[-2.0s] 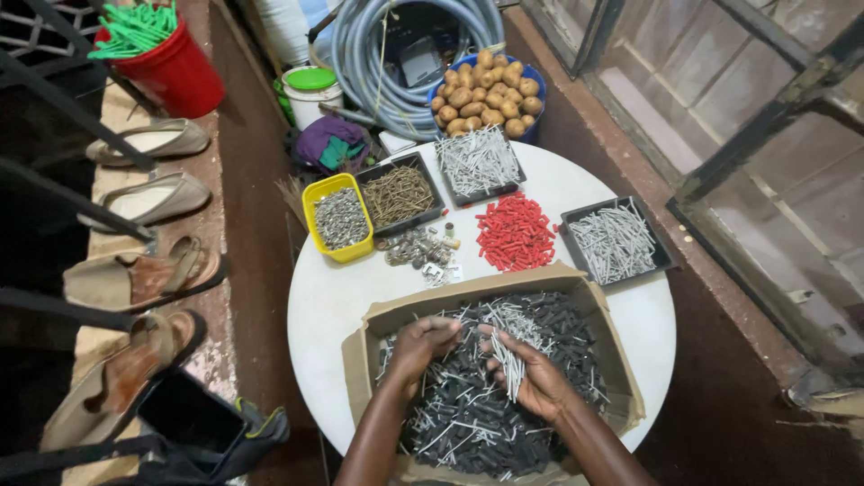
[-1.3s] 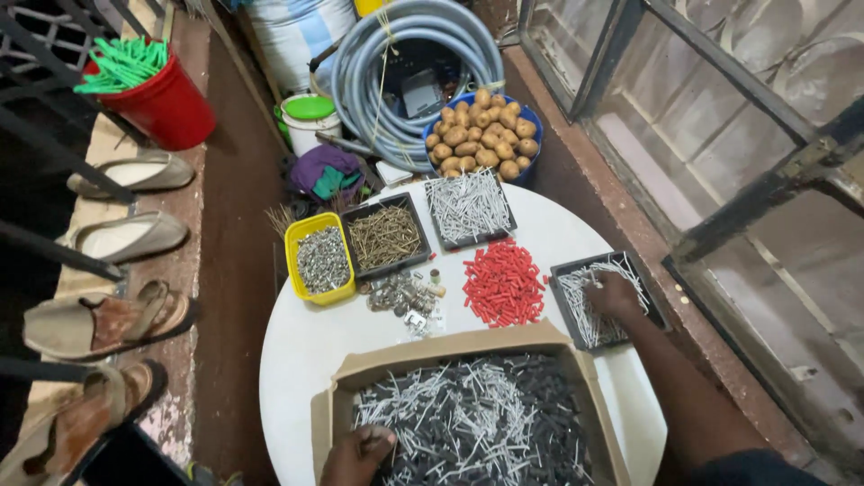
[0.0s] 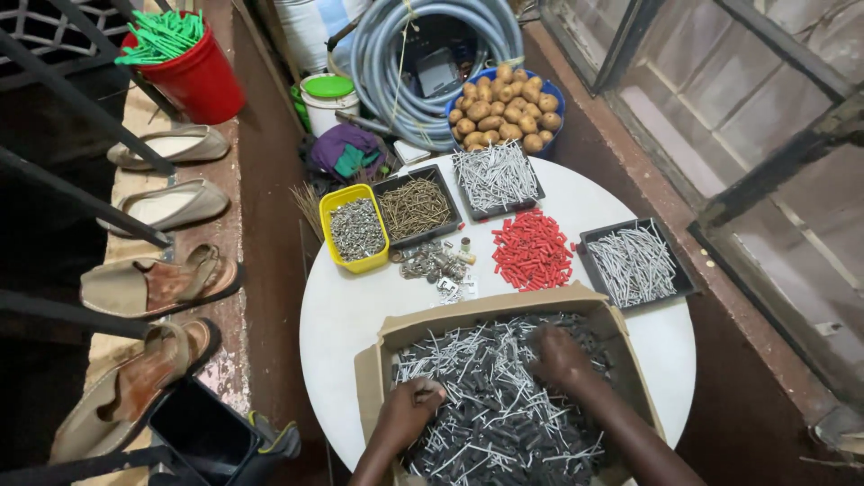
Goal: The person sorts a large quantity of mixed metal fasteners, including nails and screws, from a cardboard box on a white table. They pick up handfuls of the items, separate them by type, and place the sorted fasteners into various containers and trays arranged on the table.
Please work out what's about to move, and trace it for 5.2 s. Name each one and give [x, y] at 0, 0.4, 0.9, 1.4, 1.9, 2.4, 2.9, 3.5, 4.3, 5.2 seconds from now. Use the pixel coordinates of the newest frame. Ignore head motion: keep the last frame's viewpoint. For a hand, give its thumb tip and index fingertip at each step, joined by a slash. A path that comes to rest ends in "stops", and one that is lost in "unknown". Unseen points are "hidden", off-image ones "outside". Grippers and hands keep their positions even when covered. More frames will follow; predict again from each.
bunch of silver nails: hidden hidden hidden [494, 372] [461, 394] [453, 402] [450, 405] [457, 406] [474, 401] [498, 397]
left hand: [444, 392]/[443, 391] [457, 392]/[459, 389] [477, 370]/[492, 372] [475, 340]/[506, 336] [461, 375]/[479, 367] [454, 372]/[461, 397] [453, 386]/[460, 368] [452, 371]/[460, 375] [468, 365]/[487, 365] [486, 360]/[507, 361]
right hand: [529, 366]/[530, 342] [530, 370]/[529, 339] [557, 341]/[558, 331] [508, 388]/[507, 367] [557, 358]/[556, 334] [537, 331]/[537, 343] [535, 327]/[537, 343] [543, 356]/[546, 342] [551, 346]/[551, 349] [517, 377]/[503, 371]

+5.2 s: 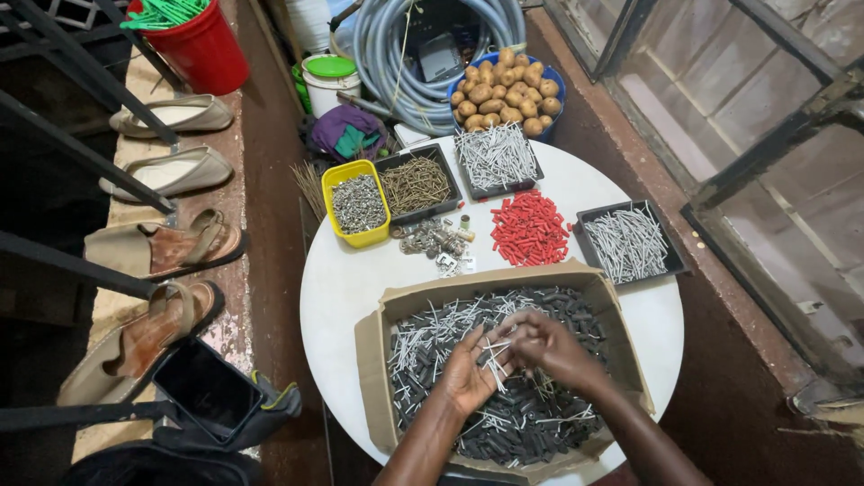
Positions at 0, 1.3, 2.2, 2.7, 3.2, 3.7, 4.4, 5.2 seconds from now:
bunch of silver nails: [494, 363] [486, 369] [408, 357] [370, 383] [403, 398] [430, 415] [433, 383] [525, 340]
left hand: [483, 327]/[503, 330] [476, 333]/[489, 345] [396, 330]/[412, 336] [358, 359]/[372, 364] [395, 371]/[411, 372] [426, 380]/[434, 387] [429, 352]/[438, 354] [507, 302]/[527, 302]
right hand: [513, 340]/[500, 335] [498, 364]/[503, 355] [453, 338]/[451, 328] [413, 340]/[427, 345] [394, 347]/[411, 350] [404, 344]/[421, 352] [492, 321]/[501, 320] [525, 328]/[520, 325]

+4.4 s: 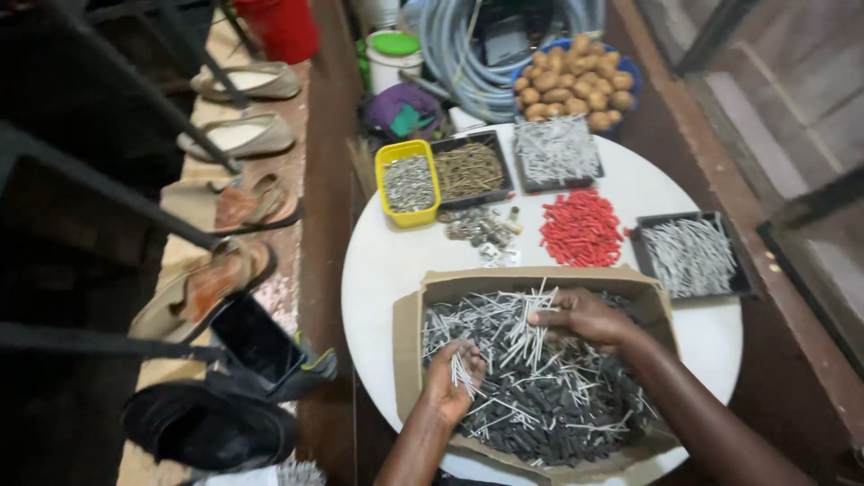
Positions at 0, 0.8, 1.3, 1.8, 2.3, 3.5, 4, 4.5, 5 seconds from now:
bunch of silver nails: [462, 371] [562, 343] [683, 276] [693, 257] hidden hidden hidden hidden hidden
bunch of silver nails: hidden hidden hidden hidden hidden hidden [499, 316] [471, 315] [467, 320]
left hand: [461, 340]/[469, 343] [547, 302]/[569, 305] [669, 253]/[675, 260] [690, 229]/[658, 243] [687, 256]/[685, 253] [487, 327]/[491, 321] [500, 293]/[518, 301] [470, 305]/[482, 311] [463, 294]/[474, 307]
right hand: [530, 319]/[539, 319] [566, 331]/[559, 327] [698, 254]/[700, 257] [701, 254]/[713, 252] [704, 271]/[708, 261] [559, 325]/[557, 329] [558, 305]/[559, 300] [572, 327]/[571, 326] [517, 307]/[512, 306]

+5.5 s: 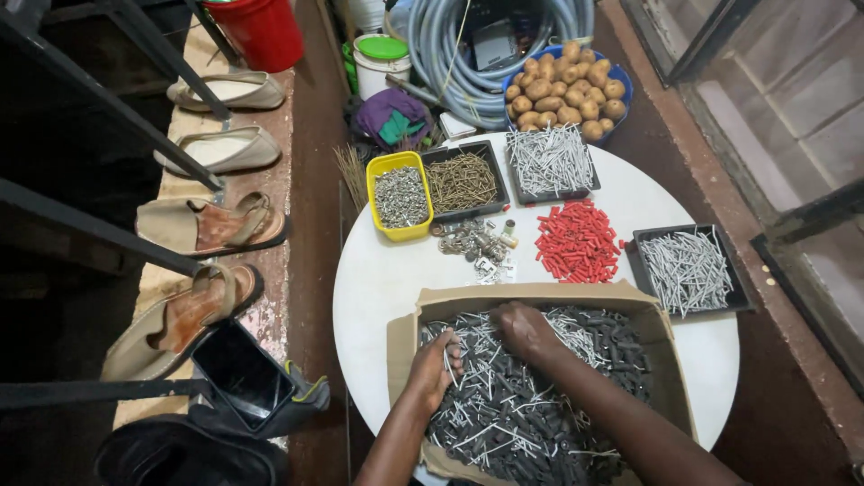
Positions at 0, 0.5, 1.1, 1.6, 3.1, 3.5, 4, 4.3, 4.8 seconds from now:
bunch of silver nails: [450, 359] [454, 360] [451, 365] [458, 355] [472, 329] [493, 363] [543, 381] [537, 384] [534, 386]
left hand: [451, 330]/[457, 341] [451, 335]/[461, 337] [448, 338]/[459, 341] [453, 326]/[471, 332] [465, 312]/[480, 315] [496, 333]/[512, 336] [543, 368]/[560, 378] [534, 355]/[550, 360] [541, 352]/[556, 370]
right hand: [497, 312]/[502, 337] [494, 315]/[499, 337] [483, 313]/[497, 336] [526, 323]/[524, 306] [557, 393]/[548, 379] [581, 383]/[569, 367] [548, 373]/[550, 372] [541, 360]/[541, 356] [553, 340]/[525, 352]

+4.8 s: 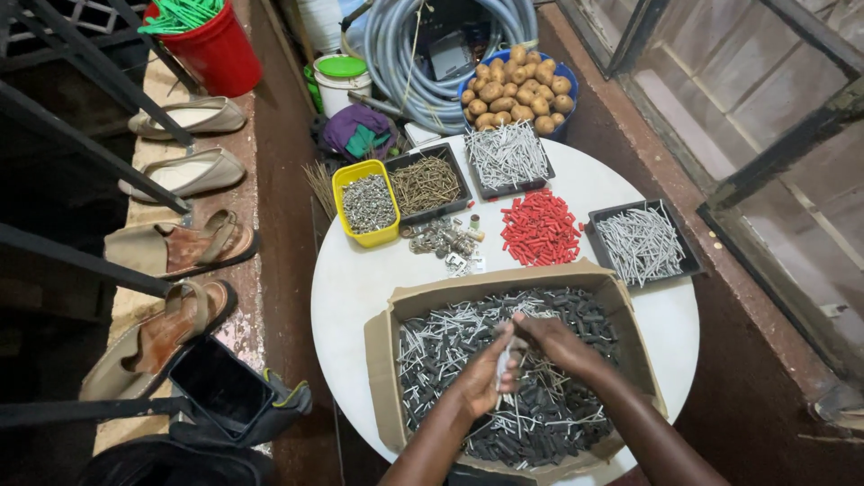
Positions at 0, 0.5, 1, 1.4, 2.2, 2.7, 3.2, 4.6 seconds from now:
bunch of silver nails: [506, 362] [460, 359] [479, 378] [480, 380] [464, 378] [477, 384] [497, 366] [467, 420]
left hand: [510, 328]/[526, 345] [466, 316]/[472, 330] [480, 385]/[486, 374] [473, 392]/[486, 391] [468, 361]/[475, 362] [472, 341]/[479, 366] [481, 319]/[511, 344] [478, 431]/[464, 432]
right hand: [518, 314]/[495, 331] [513, 401]/[525, 392] [525, 346]/[536, 362] [546, 344]/[551, 356] [533, 341]/[531, 334] [541, 325]/[548, 315] [487, 380]/[498, 368] [521, 393]/[525, 390]

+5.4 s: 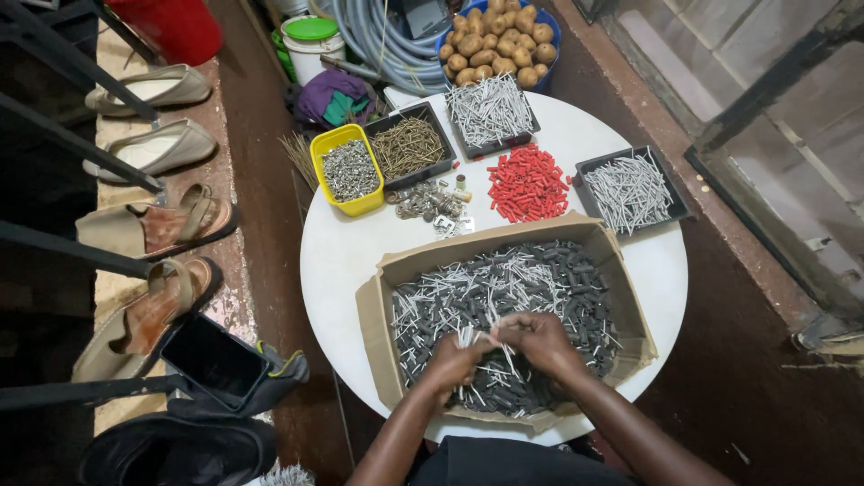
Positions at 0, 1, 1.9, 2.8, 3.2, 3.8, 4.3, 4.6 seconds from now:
bunch of silver nails: [468, 339] [428, 321] [474, 323] [484, 325] [487, 323] [488, 322] [494, 353] [478, 343]
left hand: [491, 343]/[492, 348] [428, 303]/[437, 316] [492, 333]/[482, 344] [467, 293]/[488, 303] [475, 281]/[493, 306] [487, 273]/[486, 309] [520, 313]/[507, 325] [504, 293]/[502, 314]
right hand: [497, 333]/[499, 321] [489, 357]/[489, 366] [505, 311]/[499, 306] [477, 317]/[488, 306] [484, 313]/[487, 307] [502, 263]/[491, 275] [489, 277]/[478, 310] [507, 279]/[498, 288]

